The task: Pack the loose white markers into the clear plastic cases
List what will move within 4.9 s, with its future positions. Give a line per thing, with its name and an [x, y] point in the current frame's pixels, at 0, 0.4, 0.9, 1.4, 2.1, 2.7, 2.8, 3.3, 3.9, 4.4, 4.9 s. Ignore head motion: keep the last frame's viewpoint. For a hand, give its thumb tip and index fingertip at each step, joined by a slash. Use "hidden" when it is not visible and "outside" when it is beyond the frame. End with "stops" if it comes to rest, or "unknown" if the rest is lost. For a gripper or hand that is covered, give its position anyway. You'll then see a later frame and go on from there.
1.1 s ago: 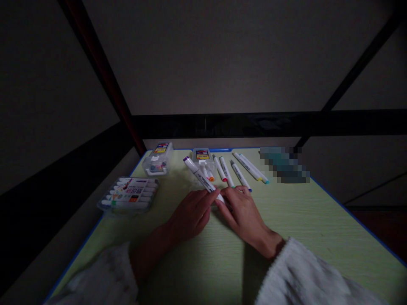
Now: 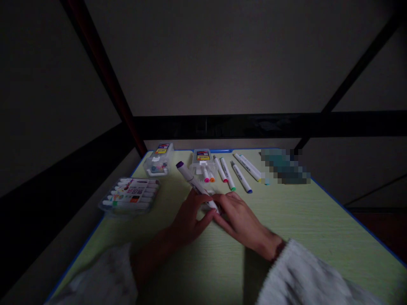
white marker with purple cap: [198, 187] [198, 184] [206, 180] [216, 188] [224, 194] [222, 196] [222, 196] [225, 193] stops
left hand: [211, 210]/[213, 201] [209, 208]/[210, 202] [203, 205]/[209, 194] [205, 204]/[210, 188] [209, 205]/[217, 191] [214, 209]/[213, 201] [214, 209]/[213, 201] [212, 207]/[214, 197] [206, 201]/[207, 195] [205, 199]/[208, 200] [205, 201]/[207, 195]
right hand: [211, 212]/[210, 208] [207, 220]/[209, 211] [206, 222]/[209, 211] [211, 210]/[212, 207] [220, 192]/[225, 195] [226, 186]/[226, 192] [226, 185]/[226, 192] [239, 179]/[238, 184] [245, 179]/[248, 182] [247, 176]/[249, 186] [247, 176]/[248, 185]

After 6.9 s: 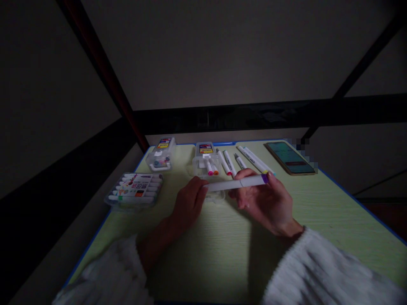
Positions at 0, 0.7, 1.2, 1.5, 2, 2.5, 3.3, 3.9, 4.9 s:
white marker with purple cap: [235, 184] [235, 191] [234, 190] [230, 189] [223, 187] [216, 183] [210, 177] stops
left hand: [206, 187]/[211, 189] [205, 186]/[211, 189] [205, 187]/[212, 180] [206, 187]/[212, 174] [209, 190]/[213, 175] [209, 190]/[213, 179] [208, 191]/[213, 184] stops
right hand: [267, 171]/[237, 179] [270, 184]/[228, 192] [270, 187]/[227, 191] [260, 192]/[226, 193] [242, 194]/[222, 193] [228, 190]/[214, 189] [222, 187]/[213, 187] [219, 189]/[212, 187] [217, 193]/[209, 186]

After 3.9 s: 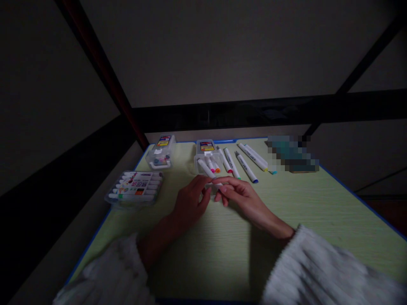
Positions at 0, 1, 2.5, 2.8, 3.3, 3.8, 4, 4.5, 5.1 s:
white marker with purple cap: [209, 173] [209, 173] [207, 169] [207, 169] [207, 168] stops
left hand: [209, 189]/[214, 183] [208, 190]/[213, 181] [205, 188]/[211, 182] [204, 189]/[209, 180] [203, 188]/[206, 174] [204, 188]/[207, 173] [204, 189]/[207, 173] [204, 189]/[209, 174] [204, 189]/[207, 185]
right hand: [219, 187]/[212, 185] [217, 191]/[209, 184] [220, 192]/[212, 180] [215, 196]/[210, 176] [212, 203]/[209, 175] [213, 203]/[208, 180] [212, 203]/[207, 179] [214, 200]/[208, 187] [242, 176]/[240, 175]

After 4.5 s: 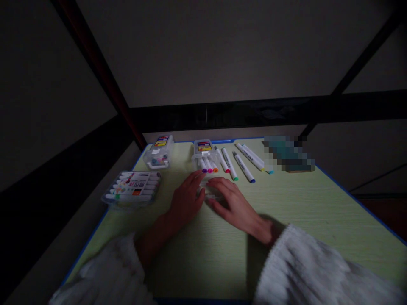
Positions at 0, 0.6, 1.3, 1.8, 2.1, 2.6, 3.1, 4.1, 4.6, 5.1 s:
white marker with blue cap: [244, 167] [244, 167] [244, 168] [242, 168] [241, 163] [233, 154] [211, 172] [208, 174] [210, 174] [215, 170]
left hand: [201, 189]/[206, 174] [201, 189]/[205, 186] [215, 202]/[208, 211] [217, 204]/[210, 211] [217, 204]/[209, 211] [213, 201]/[213, 203] [207, 195]/[206, 169] [205, 194]/[201, 164] stops
right hand: [210, 200]/[205, 187] [239, 176]/[237, 175] [246, 175]/[252, 171] [246, 176]/[251, 174] [247, 171]/[251, 170] [244, 168]/[246, 169] [228, 182]/[229, 181] [226, 184]/[227, 180] [228, 178]/[229, 173] [234, 172]/[230, 171]

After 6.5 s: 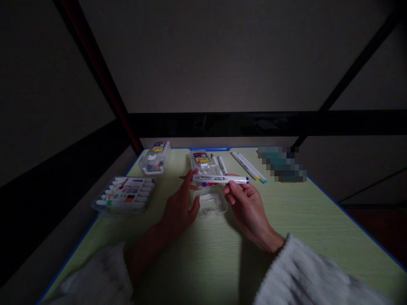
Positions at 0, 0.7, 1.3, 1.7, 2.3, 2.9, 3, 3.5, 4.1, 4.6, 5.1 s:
white marker with blue cap: [216, 179] [216, 180] [218, 180] [227, 182] [228, 180] [218, 182] [216, 182] [213, 185] [207, 185] [205, 183] [203, 183]
left hand: [197, 198]/[191, 169] [198, 198]/[192, 171] [198, 198]/[194, 172] [201, 203]/[202, 178] [204, 206]/[207, 179] [203, 204]/[207, 181] [203, 204]/[206, 181] [203, 205]/[209, 183] [203, 206]/[208, 183] [203, 205]/[207, 182] [201, 203]/[205, 181]
right hand: [230, 182]/[226, 179] [230, 181]/[229, 187] [231, 182]/[226, 178] [239, 181]/[233, 179] [238, 181]/[234, 177] [221, 188]/[220, 180] [218, 189]/[217, 180] [213, 193]/[215, 184] [212, 199]/[209, 185] stops

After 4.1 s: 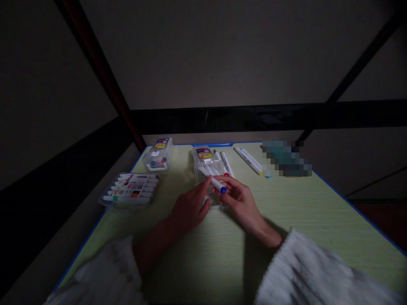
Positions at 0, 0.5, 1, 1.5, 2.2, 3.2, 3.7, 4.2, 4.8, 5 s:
white marker with blue cap: [212, 180] [210, 178] [207, 178] [205, 177] [206, 176] [204, 176] stops

